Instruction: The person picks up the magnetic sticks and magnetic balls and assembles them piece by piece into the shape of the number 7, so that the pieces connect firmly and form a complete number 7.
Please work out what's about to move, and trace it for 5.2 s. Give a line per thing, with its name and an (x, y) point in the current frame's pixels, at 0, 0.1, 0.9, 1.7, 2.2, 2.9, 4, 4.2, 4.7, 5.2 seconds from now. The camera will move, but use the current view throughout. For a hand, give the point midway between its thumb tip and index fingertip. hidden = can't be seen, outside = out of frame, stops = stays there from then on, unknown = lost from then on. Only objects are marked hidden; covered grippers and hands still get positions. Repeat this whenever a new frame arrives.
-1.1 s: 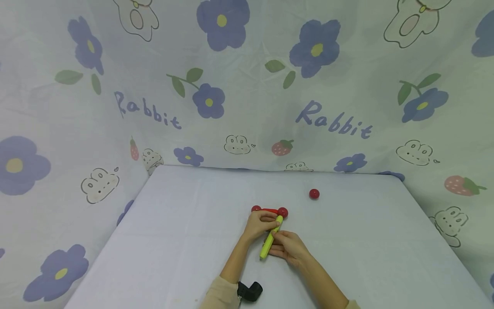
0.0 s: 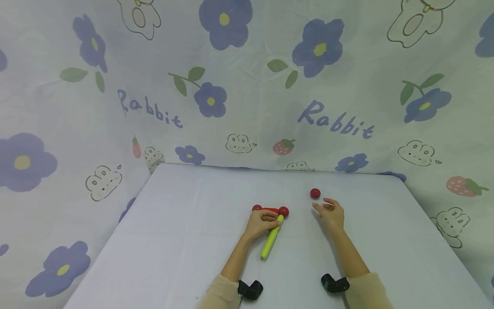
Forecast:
yellow magnetic stick: (269, 245) (269, 245) (269, 245) (269, 245) (269, 245) (268, 241) (272, 228) stops
yellow magnetic stick: (278, 224) (278, 224) (278, 224) (278, 223) (278, 223) (278, 219) (279, 212) stops
red magnetic ball: (315, 194) (315, 194) (315, 194) (314, 204) (310, 216) (297, 237) (275, 246) (273, 245) (267, 248) (265, 246)
red magnetic stick: (270, 209) (270, 209) (270, 209) (270, 209) (270, 209) (271, 206) (273, 198) stops
red magnetic ball: (283, 212) (283, 212) (283, 212) (283, 212) (283, 212) (284, 208) (285, 199) stops
red magnetic ball: (257, 208) (257, 208) (257, 208) (257, 208) (257, 208) (257, 204) (260, 197) stops
left hand: (276, 223) (275, 222) (275, 222) (275, 222) (276, 222) (276, 218) (277, 210) stops
right hand: (316, 203) (317, 200) (313, 193) (311, 204) (306, 217) (291, 239) (267, 248) (266, 248) (260, 250) (258, 248)

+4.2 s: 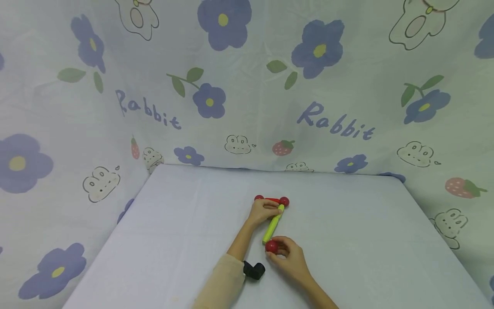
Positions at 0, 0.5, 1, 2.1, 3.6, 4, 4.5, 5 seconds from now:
left hand: (276, 211) (276, 211) (276, 210) (276, 209) (265, 207) (256, 205) stops
right hand: (265, 250) (259, 252) (257, 250) (256, 249) (260, 247) (271, 242) (287, 231) (289, 227)

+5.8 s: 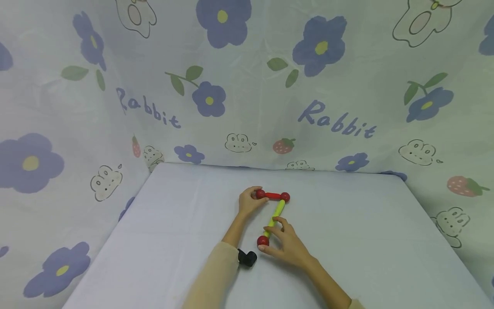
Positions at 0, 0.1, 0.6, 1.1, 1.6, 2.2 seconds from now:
red magnetic ball: (263, 242) (263, 243) (265, 243) (272, 246) stops
right hand: (257, 241) (256, 244) (256, 246) (263, 248) stops

